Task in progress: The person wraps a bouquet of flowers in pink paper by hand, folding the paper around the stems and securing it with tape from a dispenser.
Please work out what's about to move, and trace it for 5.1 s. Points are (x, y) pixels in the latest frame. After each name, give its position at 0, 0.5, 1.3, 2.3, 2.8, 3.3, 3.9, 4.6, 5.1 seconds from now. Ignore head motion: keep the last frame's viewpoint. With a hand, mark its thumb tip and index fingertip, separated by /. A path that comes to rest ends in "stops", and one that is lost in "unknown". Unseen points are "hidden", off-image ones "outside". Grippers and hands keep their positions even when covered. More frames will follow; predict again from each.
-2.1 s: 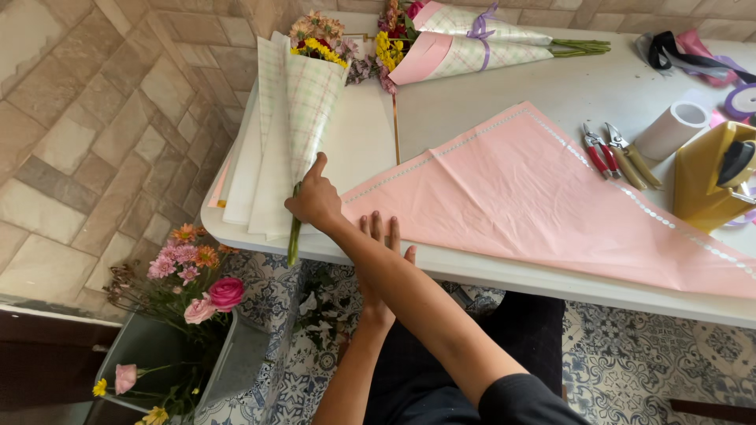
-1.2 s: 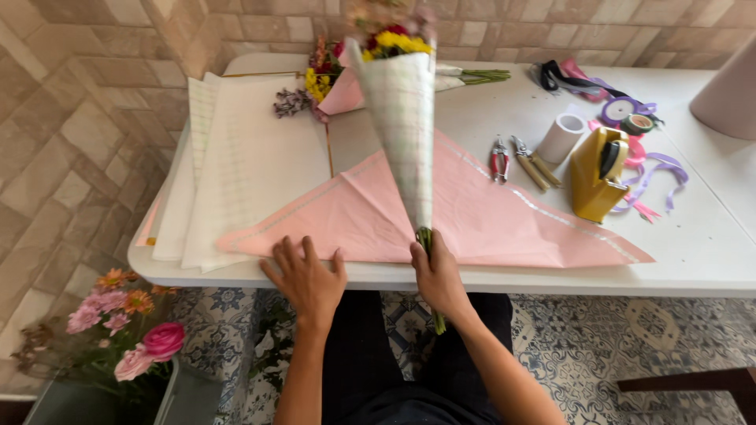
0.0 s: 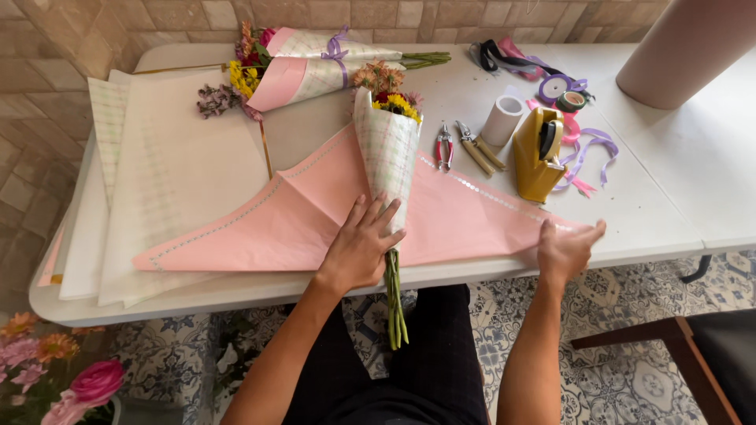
flower bouquet in white plaid paper: (387, 163) (382, 164) (384, 164) (388, 157) (387, 155) (391, 135) (385, 133) (376, 135) (383, 131)
pink wrapping paper sheet: (366, 207) (370, 209) (324, 201) (354, 204) (375, 208) (364, 193) (356, 195) (349, 205) (341, 207)
left hand: (383, 256)/(403, 235) (381, 268)/(395, 235) (391, 285)/(399, 233) (422, 313)/(426, 308) (413, 299)/(420, 303) (415, 306)/(422, 330) (380, 261)/(374, 273) (347, 260)/(347, 220) (346, 190)/(343, 194)
right hand: (547, 220)/(599, 217) (532, 235)/(527, 250) (449, 174)/(500, 134) (443, 248)/(466, 236) (451, 265)/(477, 251) (395, 253)/(372, 210) (350, 282)/(343, 232) (344, 306)/(354, 245) (381, 259)/(364, 231)

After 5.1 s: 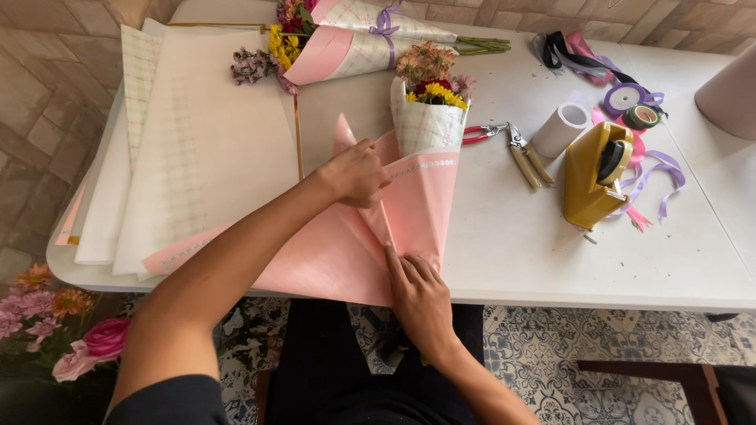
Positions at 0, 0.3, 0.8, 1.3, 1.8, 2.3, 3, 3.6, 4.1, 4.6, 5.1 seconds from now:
flower bouquet in white plaid paper: (428, 132) (431, 130) (431, 128) (423, 131) (423, 130) (424, 128) (421, 130) (422, 127) (423, 129) (425, 135) (408, 99)
pink wrapping paper sheet: (372, 230) (374, 231) (377, 236) (378, 243) (374, 237) (381, 234) (379, 254) (393, 240) (380, 244) (367, 239) (411, 179)
left hand: (374, 189)/(370, 191) (373, 190)/(378, 185) (365, 225)/(376, 195) (368, 214)/(377, 215) (392, 191)/(380, 178) (374, 170)/(392, 111) (410, 225)/(395, 210) (398, 250)/(407, 208) (397, 211)/(401, 191) (363, 297)/(388, 284) (445, 236)/(438, 237)
right hand: (402, 275)/(390, 244) (397, 275)/(409, 242) (422, 318)/(444, 281) (431, 322)/(437, 278) (436, 331)/(427, 280) (436, 331)/(425, 279) (434, 330)/(423, 278) (436, 335)/(427, 281) (433, 331)/(429, 280) (433, 334)/(426, 279) (438, 342)/(426, 288)

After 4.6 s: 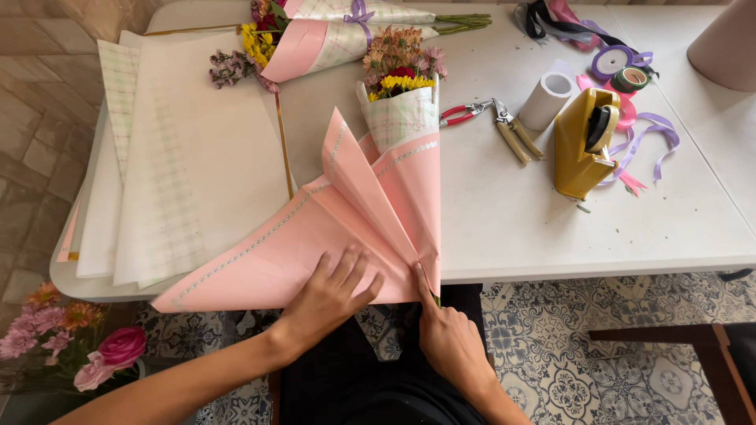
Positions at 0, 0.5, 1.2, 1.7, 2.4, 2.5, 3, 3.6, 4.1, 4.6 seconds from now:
flower bouquet in white plaid paper: (403, 120) (382, 85) (398, 123) (398, 121) (400, 115) (401, 113) (401, 107) (400, 111) (402, 120) (405, 117)
pink wrapping paper sheet: (354, 230) (392, 166) (383, 234) (371, 236) (369, 229) (369, 227) (367, 225) (367, 229) (368, 239) (375, 217)
left hand: (355, 288)/(378, 273) (427, 220)/(422, 222) (391, 245)/(385, 205) (377, 204)/(380, 205) (379, 171)/(387, 170) (379, 162)/(398, 164) (391, 155)/(396, 163) (401, 174)/(427, 183) (368, 224)/(380, 204) (342, 233)/(351, 222)
right hand: (429, 318)/(418, 265) (435, 325)/(419, 273) (413, 317)/(425, 271) (409, 284)/(412, 257) (421, 267)/(418, 265) (422, 266)/(417, 263) (422, 259)/(417, 253) (408, 259)/(417, 243) (404, 302)/(448, 253) (411, 300)/(440, 250)

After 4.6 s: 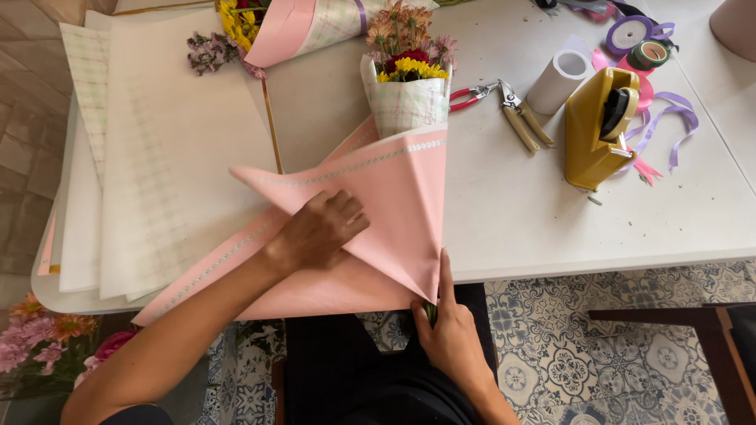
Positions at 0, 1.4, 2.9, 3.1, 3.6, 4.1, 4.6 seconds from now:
pink wrapping paper sheet: (378, 218) (373, 223) (372, 229) (372, 228) (370, 225) (374, 217) (371, 234)
left hand: (343, 236)/(353, 225) (325, 161)/(366, 122) (375, 181)/(383, 149) (385, 182)/(375, 159) (360, 157)/(326, 155) (369, 167)/(374, 159) (379, 169)/(370, 154)
right hand: (417, 307)/(448, 253) (424, 273)/(397, 254) (425, 321)/(439, 267) (419, 317)/(445, 267) (425, 301)/(434, 266) (418, 300)/(430, 265) (413, 302)/(425, 267)

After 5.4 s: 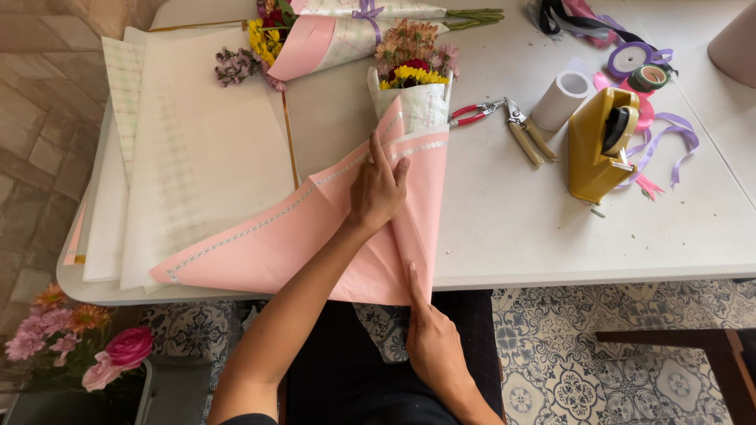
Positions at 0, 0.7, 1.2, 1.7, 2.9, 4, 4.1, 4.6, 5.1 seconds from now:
flower bouquet in white plaid paper: (417, 112) (425, 111) (420, 116) (421, 109) (425, 120) (415, 118) (416, 118) (373, 144) (377, 158)
pink wrapping paper sheet: (378, 234) (380, 223) (389, 235) (387, 223) (380, 222) (465, 202) (447, 209) (419, 239) (417, 252)
left hand: (405, 159)/(373, 131) (398, 110)/(385, 97) (405, 182)/(360, 173) (412, 162)/(397, 173) (352, 294)/(385, 268) (470, 235)/(474, 209) (439, 252)/(403, 212) (406, 304)/(401, 300) (398, 329)/(397, 338)
right hand: (414, 311)/(410, 264) (423, 309)/(419, 260) (421, 315)/(414, 265) (425, 317)/(427, 264) (430, 320)/(432, 271) (427, 332)/(433, 282) (428, 328)/(440, 282) (389, 371)/(408, 320) (416, 305)/(415, 306)

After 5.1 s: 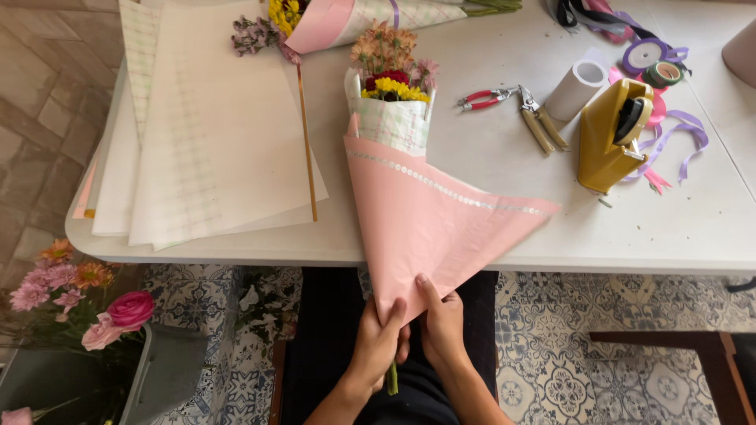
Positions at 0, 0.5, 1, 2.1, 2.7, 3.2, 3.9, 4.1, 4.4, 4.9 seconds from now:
flower bouquet in white plaid paper: (391, 128) (401, 131) (448, 100) (479, 129) (445, 130) (458, 135) (440, 111) (449, 121) (445, 118) (471, 140)
pink wrapping paper sheet: (425, 224) (429, 240) (418, 241) (439, 259) (441, 261) (443, 262) (447, 243) (444, 245) (442, 245) (439, 256)
left hand: (402, 299)/(400, 308) (386, 317)/(412, 325) (405, 347)/(427, 333) (429, 346)/(427, 337) (431, 355)/(432, 326) (434, 341)/(430, 343) (419, 335)/(427, 332) (414, 329)/(428, 329) (414, 337)/(434, 339) (420, 341)/(420, 363)
right hand: (421, 276)/(419, 278) (442, 290)/(425, 285) (453, 265)/(446, 265) (527, 276)/(457, 231) (503, 265)/(484, 240) (509, 268)/(493, 243) (495, 275)/(487, 256) (484, 291)/(460, 274) (464, 281)/(457, 265) (454, 267)/(432, 247)

